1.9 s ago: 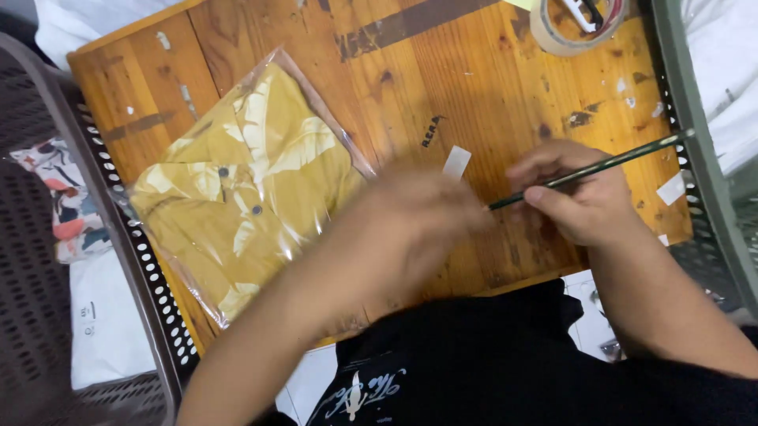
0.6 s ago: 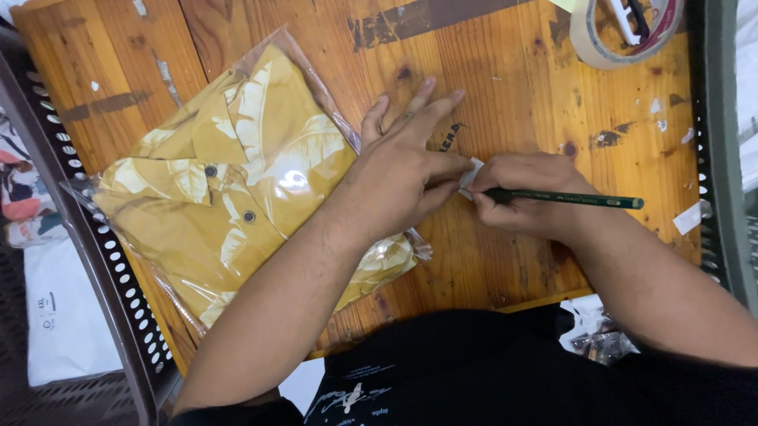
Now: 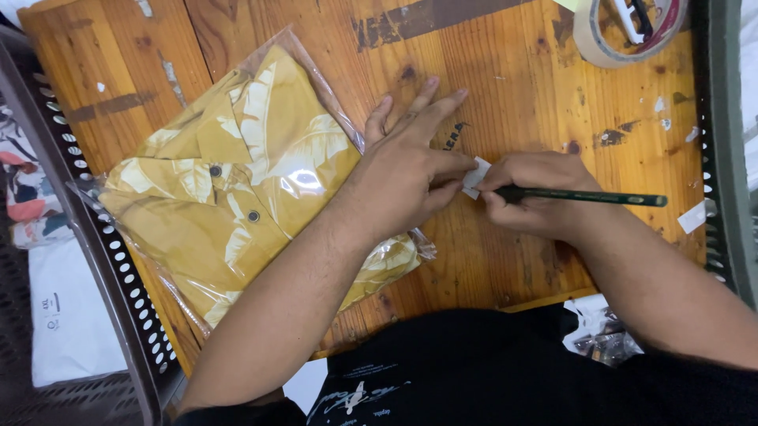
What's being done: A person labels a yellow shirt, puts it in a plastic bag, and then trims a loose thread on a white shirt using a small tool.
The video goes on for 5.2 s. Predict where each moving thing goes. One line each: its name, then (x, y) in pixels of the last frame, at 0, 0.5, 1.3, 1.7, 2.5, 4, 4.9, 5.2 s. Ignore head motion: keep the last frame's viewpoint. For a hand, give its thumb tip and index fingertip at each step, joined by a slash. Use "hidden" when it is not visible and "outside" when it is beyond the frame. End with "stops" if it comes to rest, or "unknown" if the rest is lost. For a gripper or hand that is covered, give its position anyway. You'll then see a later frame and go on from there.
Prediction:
right hand: (486, 196)/(482, 196) (483, 192)/(481, 196) (483, 190)/(480, 189) (486, 190)/(484, 191) (488, 187)/(485, 189) (491, 184)/(488, 186) (491, 177)/(486, 178) (496, 181)/(494, 188)

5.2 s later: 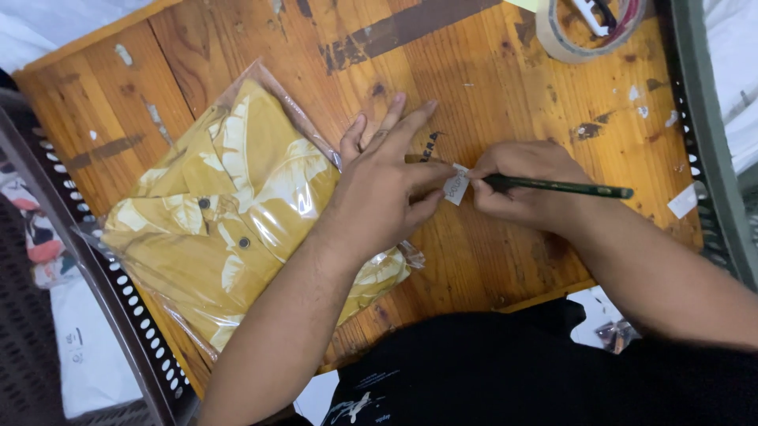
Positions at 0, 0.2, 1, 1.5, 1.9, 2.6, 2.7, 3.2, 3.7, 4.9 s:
dark green pencil: (548, 185) (577, 173) (504, 83) stops
small white sticker label: (456, 185) (456, 185) (456, 185) (456, 185) (456, 185) (457, 193) (457, 193) (458, 198) (456, 196) (278, 284)
left hand: (442, 194)/(451, 186) (443, 195)/(456, 183) (439, 176)/(455, 174) (436, 178)/(447, 174) (436, 166)/(455, 161) (453, 176)/(456, 173) (455, 177)/(454, 175) (461, 181)/(450, 181) (448, 171)/(443, 161) (265, 323)/(257, 312)
right hand: (476, 185)/(477, 192) (486, 180)/(477, 176) (511, 122)/(534, 174) (506, 124)/(544, 144) (481, 189)/(481, 173) (474, 190)/(474, 183) (475, 188)/(474, 182) (469, 198)/(470, 188) (474, 193)/(476, 192) (268, 292)/(294, 288)

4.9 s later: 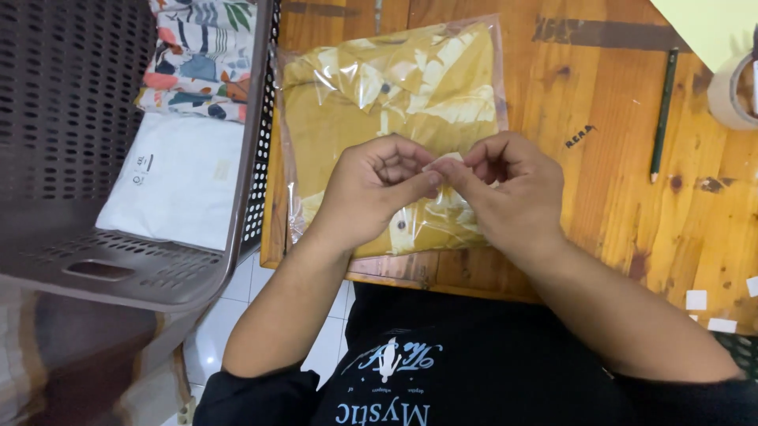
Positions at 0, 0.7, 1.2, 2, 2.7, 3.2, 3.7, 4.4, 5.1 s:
small white sticker label: (447, 161) (406, 173) (456, 186) (466, 204) (451, 185) (447, 182) (236, 19) stops
bagged yellow leaf-print shirt: (388, 140) (388, 140) (388, 140) (388, 140) (388, 140) (388, 140) (389, 140) (420, 154) (342, 65)
left hand: (440, 177)/(433, 167) (382, 183)/(375, 176) (433, 186)/(429, 180) (457, 199)/(455, 192) (444, 180)/(445, 171) (449, 204)/(453, 165) (349, 165)/(317, 126) (286, 187)/(290, 165) (91, 201)/(98, 160)
right hand: (440, 161)/(464, 167) (405, 172)/(417, 177) (469, 179)/(476, 180) (489, 193)/(496, 198) (474, 171)/(482, 179) (454, 222)/(453, 166) (506, 163)/(533, 118) (486, 140)/(494, 116) outside

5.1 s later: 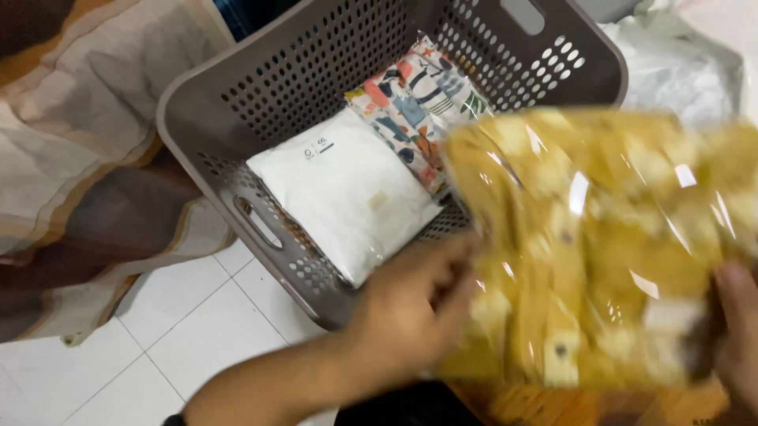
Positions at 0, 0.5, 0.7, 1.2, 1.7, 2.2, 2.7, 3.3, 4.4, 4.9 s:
bagged yellow leaf-print shirt: (598, 248) (428, 98) (421, 116) (426, 126) stops
bagged white T-shirt: hidden hidden hidden hidden hidden outside outside outside outside (690, 384)
left hand: (473, 273)/(480, 234) (379, 130)/(385, 88) (408, 149)/(400, 102) (525, 397)/(545, 350) (567, 409)/(616, 353) outside outside outside outside (703, 346)/(710, 304)
right hand: (722, 260)/(717, 239) (508, 40)/(497, 22) (490, 60)/(505, 12) (591, 332)/(601, 294) outside outside outside outside outside outside

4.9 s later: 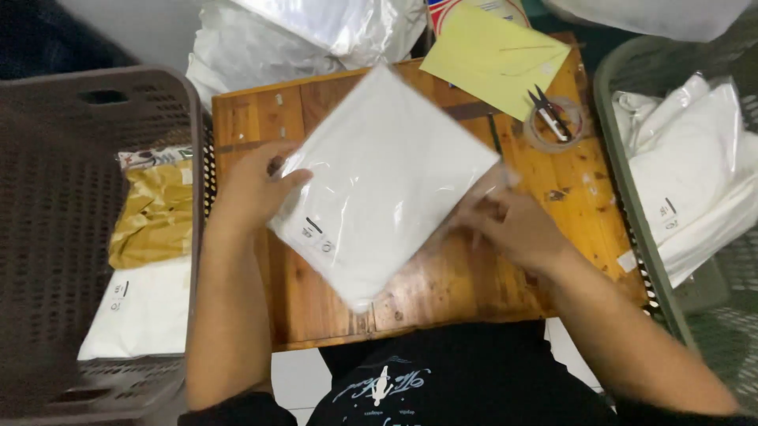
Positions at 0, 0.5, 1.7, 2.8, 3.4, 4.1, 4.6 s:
bagged white T-shirt: (385, 187) (358, 197) (358, 197) (362, 209) (390, 214) (388, 212) (404, 248)
left hand: (312, 178)/(302, 149) (205, 173)/(235, 155) (307, 200)/(285, 174) (316, 261)/(287, 229) (350, 248)/(319, 221) (302, 227)/(298, 206) (299, 229)/(310, 201)
right hand: (460, 211)/(464, 214) (491, 236)/(502, 225) (483, 234)/(491, 228) (436, 199)/(447, 187) (463, 193)/(450, 196) (467, 237)/(454, 201) (507, 167)/(454, 139)

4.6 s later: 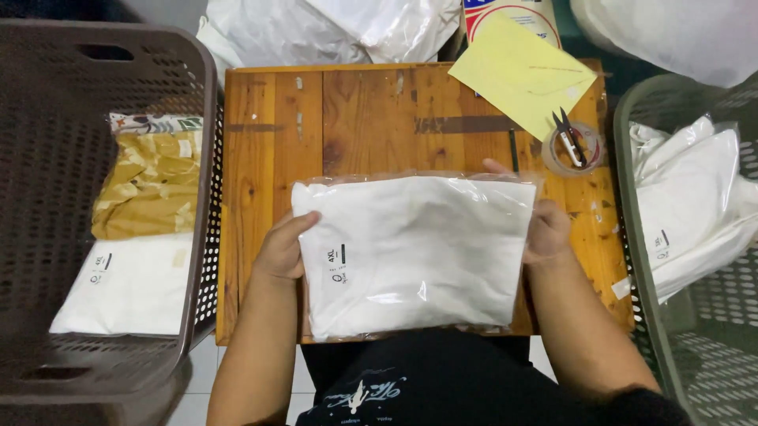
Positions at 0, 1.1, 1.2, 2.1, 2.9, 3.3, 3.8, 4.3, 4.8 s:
left hand: (310, 224)/(322, 196) (301, 244)/(324, 199) (301, 241)/(324, 197) (478, 187)/(483, 182) (476, 184)/(478, 186) (476, 181)/(475, 185) (479, 182)/(475, 184) (475, 180)/(473, 186) (467, 175)/(463, 183)
right hand: (533, 193)/(482, 157) (516, 190)/(486, 186) (513, 187)/(489, 184) (498, 198)/(494, 184) (487, 192)/(491, 183) (491, 178)/(494, 177) (491, 187)/(484, 183) (496, 172)/(497, 171) (516, 172)/(507, 146)

